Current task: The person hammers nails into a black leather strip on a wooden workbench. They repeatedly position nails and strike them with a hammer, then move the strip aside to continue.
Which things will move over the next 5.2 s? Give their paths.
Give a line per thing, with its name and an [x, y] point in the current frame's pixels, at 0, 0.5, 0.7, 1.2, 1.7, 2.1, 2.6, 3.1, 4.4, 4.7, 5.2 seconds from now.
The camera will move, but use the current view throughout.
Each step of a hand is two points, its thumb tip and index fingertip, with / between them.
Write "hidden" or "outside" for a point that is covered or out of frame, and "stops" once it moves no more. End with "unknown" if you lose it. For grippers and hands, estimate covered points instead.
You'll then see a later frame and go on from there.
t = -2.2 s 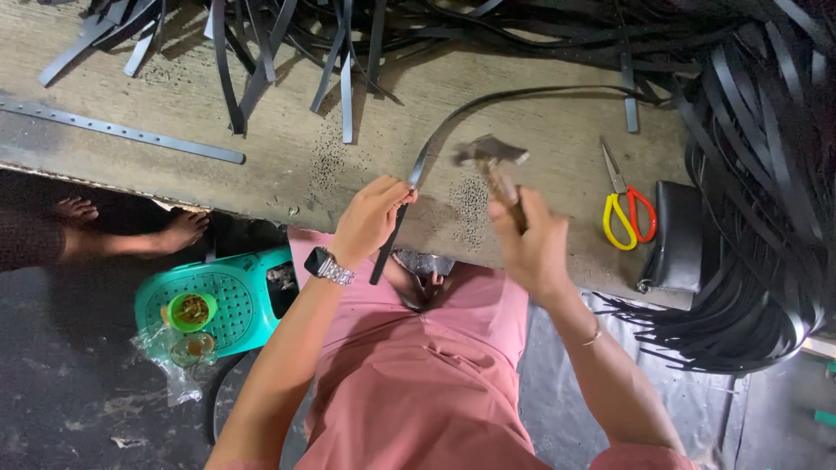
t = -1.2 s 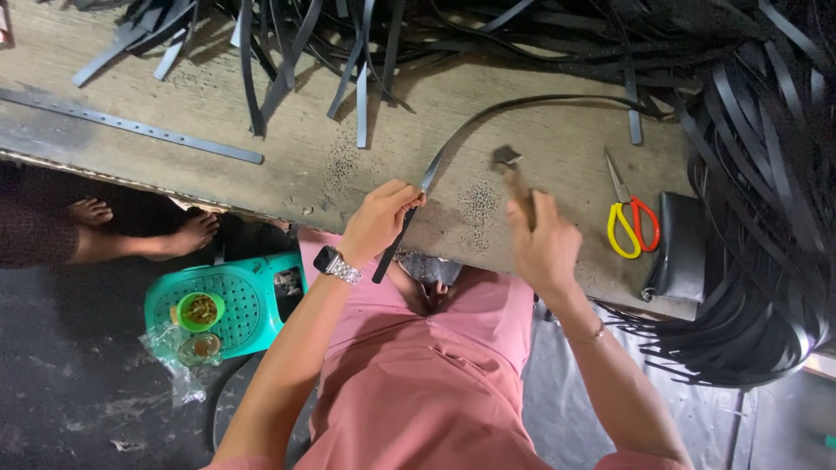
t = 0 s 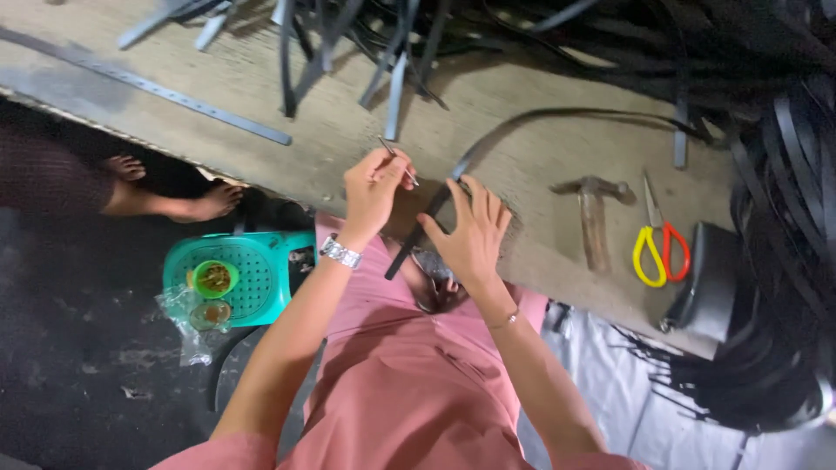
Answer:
hammer with wooden handle: [592, 215] [592, 215] [592, 215] [592, 215] [592, 215] [592, 215] [551, 206] [541, 230] [578, 217] stops
long black leather strip: [504, 125] [503, 132] [509, 130] [508, 134] [511, 134] [513, 134] [512, 136] [507, 136] [514, 135] [515, 137] [517, 149]
thin metal nail punch: [397, 161] [427, 177] [431, 181] [439, 184] [441, 187] [445, 194] [449, 200] [448, 199] [394, 137] [414, 164] [432, 185]
left hand: [401, 158]/[408, 162] [433, 179]/[438, 179] [438, 183]/[442, 183] [448, 191]/[450, 195] [452, 195]/[452, 202] [453, 201]/[450, 207] [452, 207]/[445, 212] [451, 207]/[445, 210] [388, 130]/[401, 141] [420, 164]/[426, 170] [439, 184]/[444, 186]
right hand: [420, 219]/[450, 185] [427, 240]/[452, 193] [427, 243]/[456, 189] [430, 247]/[452, 191] [430, 247]/[451, 190] [518, 202]/[536, 179] [539, 224]/[554, 217] [517, 247]/[532, 259] [437, 224]/[455, 200] [435, 232]/[454, 199] [441, 235]/[456, 206]

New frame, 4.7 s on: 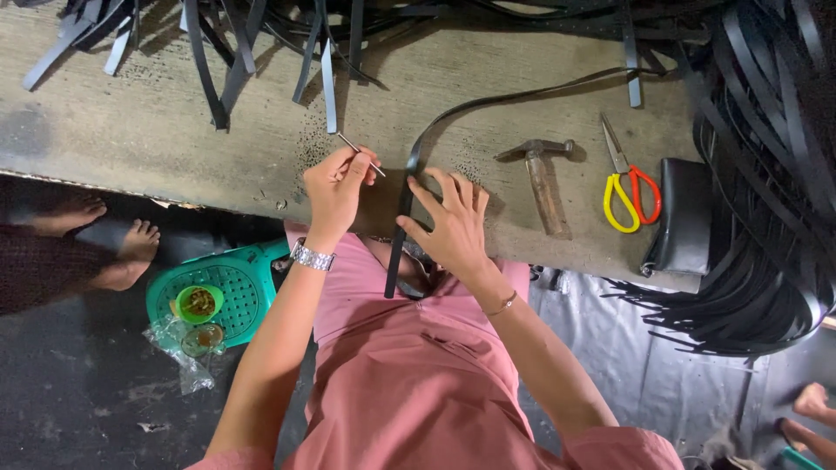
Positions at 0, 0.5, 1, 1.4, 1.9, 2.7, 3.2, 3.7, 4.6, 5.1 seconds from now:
long black leather strip: [460, 107] [463, 119] [484, 112] [500, 95] [496, 91] [440, 113] [443, 103] [451, 117] [453, 116] [456, 113]
thin metal nail punch: [361, 154] [383, 173] [335, 150] [330, 150] [474, 208] [379, 173] [359, 166] [372, 165] [385, 161] [398, 172]
left hand: [366, 153]/[374, 157] [390, 170]/[396, 171] [338, 146]/[348, 148] [329, 146]/[347, 148] [471, 214]/[460, 214] [376, 179]/[378, 176] [363, 173]/[368, 169] [369, 162]/[372, 158] [392, 163]/[396, 163] [402, 175]/[406, 184]
right hand: [397, 220]/[411, 182] [401, 222]/[413, 189] [411, 228]/[424, 196] [456, 224]/[468, 200] [473, 235]/[490, 222] [398, 194]/[404, 174] [388, 211]/[409, 169] [389, 234]/[404, 173] [388, 234]/[405, 174] [524, 187]/[560, 172]

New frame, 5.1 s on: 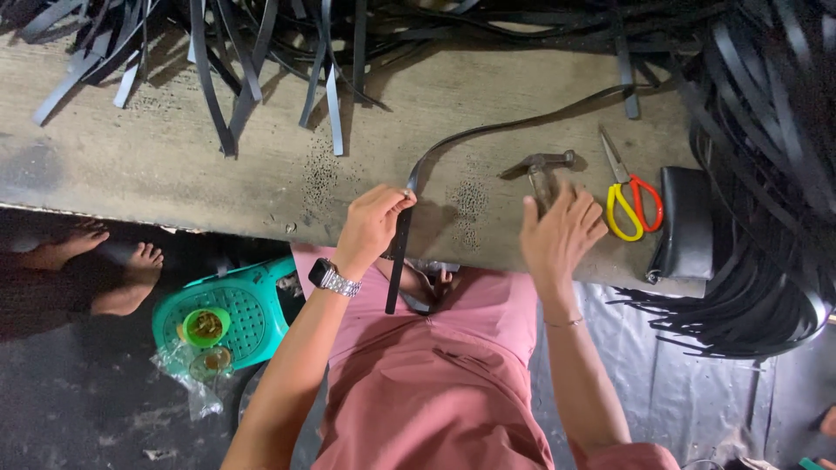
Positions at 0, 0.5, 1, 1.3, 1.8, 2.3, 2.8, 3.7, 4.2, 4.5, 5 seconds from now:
hammer with wooden handle: [541, 187] [479, 203] [510, 216] [477, 189] [535, 196] [541, 203] stops
long black leather strip: [461, 134] [459, 137] [456, 140] [452, 140] [463, 139] [477, 138] [471, 133] [458, 141] [454, 134] [468, 119] [466, 114]
left hand: [410, 197]/[415, 205] [411, 202]/[410, 210] [411, 202]/[409, 211] [411, 202]/[411, 208] [411, 206]/[410, 186] [410, 208]/[413, 189] [416, 198]/[408, 203] [395, 271]/[380, 293] [413, 286]/[395, 306] [434, 300]/[417, 312] [401, 282]/[390, 291]
right hand: [530, 201]/[564, 185] [465, 229]/[485, 229] [485, 236]/[513, 217] [474, 221]/[492, 234] [528, 213]/[550, 205] [492, 221]/[502, 203] [404, 221]/[423, 192] [395, 233]/[414, 183] [397, 233]/[409, 187] [422, 242]/[428, 199] [416, 248]/[432, 183]

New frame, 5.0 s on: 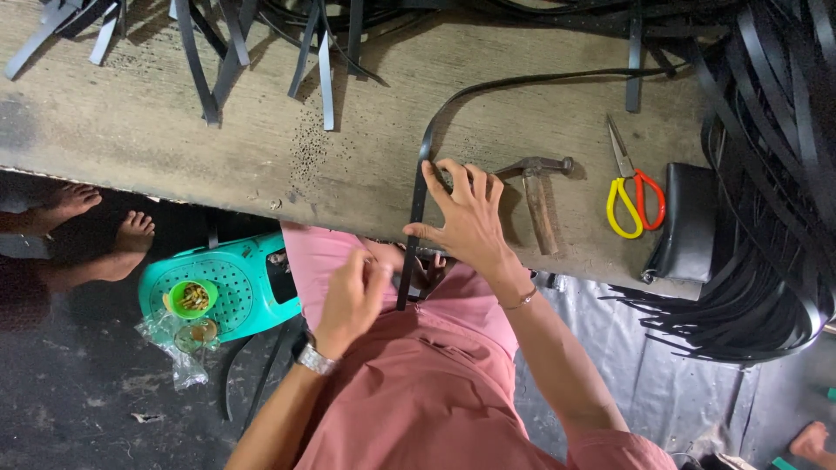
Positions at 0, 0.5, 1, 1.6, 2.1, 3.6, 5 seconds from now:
hammer with wooden handle: [536, 196] [536, 196] [536, 196] [536, 196] [536, 196] [490, 189] [552, 163]
long black leather strip: [465, 91] [462, 119] [463, 118] [463, 117] [464, 116] stops
thin metal nail punch: hidden [385, 171] [395, 176] [396, 175] [394, 176] [407, 182] [411, 182]
left hand: [387, 267]/[375, 276] [385, 163]/[393, 169] [399, 163]/[403, 179] [400, 163]/[404, 177] [400, 167]/[402, 177] [413, 183]/[410, 193] [415, 190]/[412, 197]
right hand: [404, 232]/[425, 165] [393, 242]/[411, 172] [393, 239]/[412, 170] [393, 240]/[412, 169] [393, 240]/[412, 169] [481, 211]/[490, 207] [549, 200]/[555, 163]

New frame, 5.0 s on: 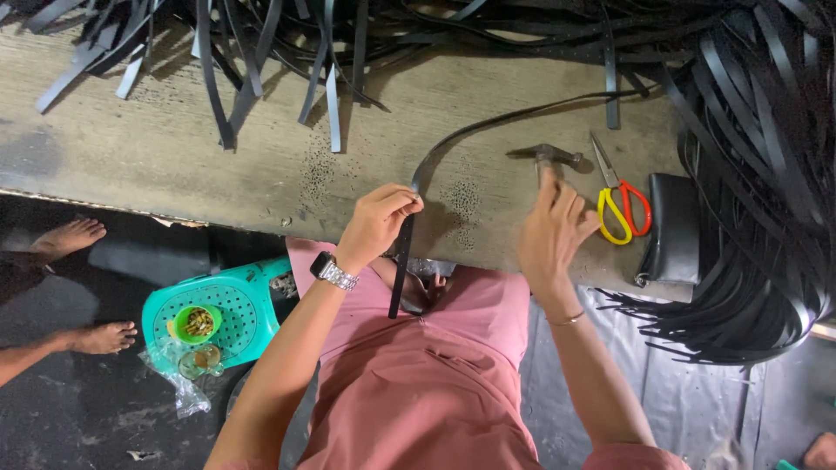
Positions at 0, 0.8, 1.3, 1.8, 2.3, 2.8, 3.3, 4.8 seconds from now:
thin metal nail punch: [415, 197] [377, 171] [379, 174] [380, 173] [368, 170] [398, 188] [407, 198] [413, 204]
left hand: [420, 204]/[417, 211] [371, 158]/[382, 171] [375, 163]/[387, 174] [376, 163]/[388, 171] [360, 159]/[374, 165] [409, 188]/[409, 193] [414, 199]/[411, 208] [413, 208]/[413, 215]
right hand: [544, 211]/[547, 176] [405, 223]/[415, 195] [401, 227]/[411, 216] [403, 229]/[416, 224] [392, 253]/[420, 196] [394, 256]/[413, 197] [453, 205]/[473, 184] [529, 201]/[547, 179]

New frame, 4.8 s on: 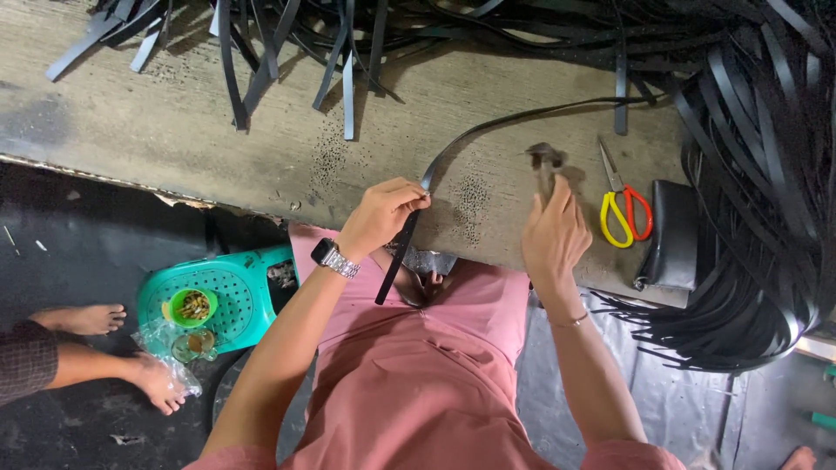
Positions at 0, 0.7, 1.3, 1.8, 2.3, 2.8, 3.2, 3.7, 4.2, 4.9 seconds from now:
long black leather strip: [475, 129] [474, 130] [474, 128] [465, 138] [476, 138] [501, 143] [507, 147] [503, 128] [427, 93] [430, 91]
thin metal nail punch: [425, 196] [399, 170] [395, 169] [348, 234] [379, 280] [392, 276] [402, 284] [405, 284] [397, 277] [385, 276]
left hand: [424, 200]/[425, 207] [392, 160]/[401, 172] [402, 169]/[407, 169] [354, 235]/[361, 257] [398, 268]/[380, 292] [416, 262]/[408, 290] [421, 269]/[409, 298] [416, 277]/[399, 304] [409, 279]/[393, 294] [396, 286]/[383, 294]
right hand: [538, 200]/[557, 179] [422, 215]/[433, 211] [407, 224]/[432, 185] [395, 239]/[422, 183] [426, 211]/[433, 199] [464, 203]/[443, 200] [488, 197]/[473, 177] [500, 135]/[491, 130] [425, 146]/[424, 124] [397, 242]/[407, 192]

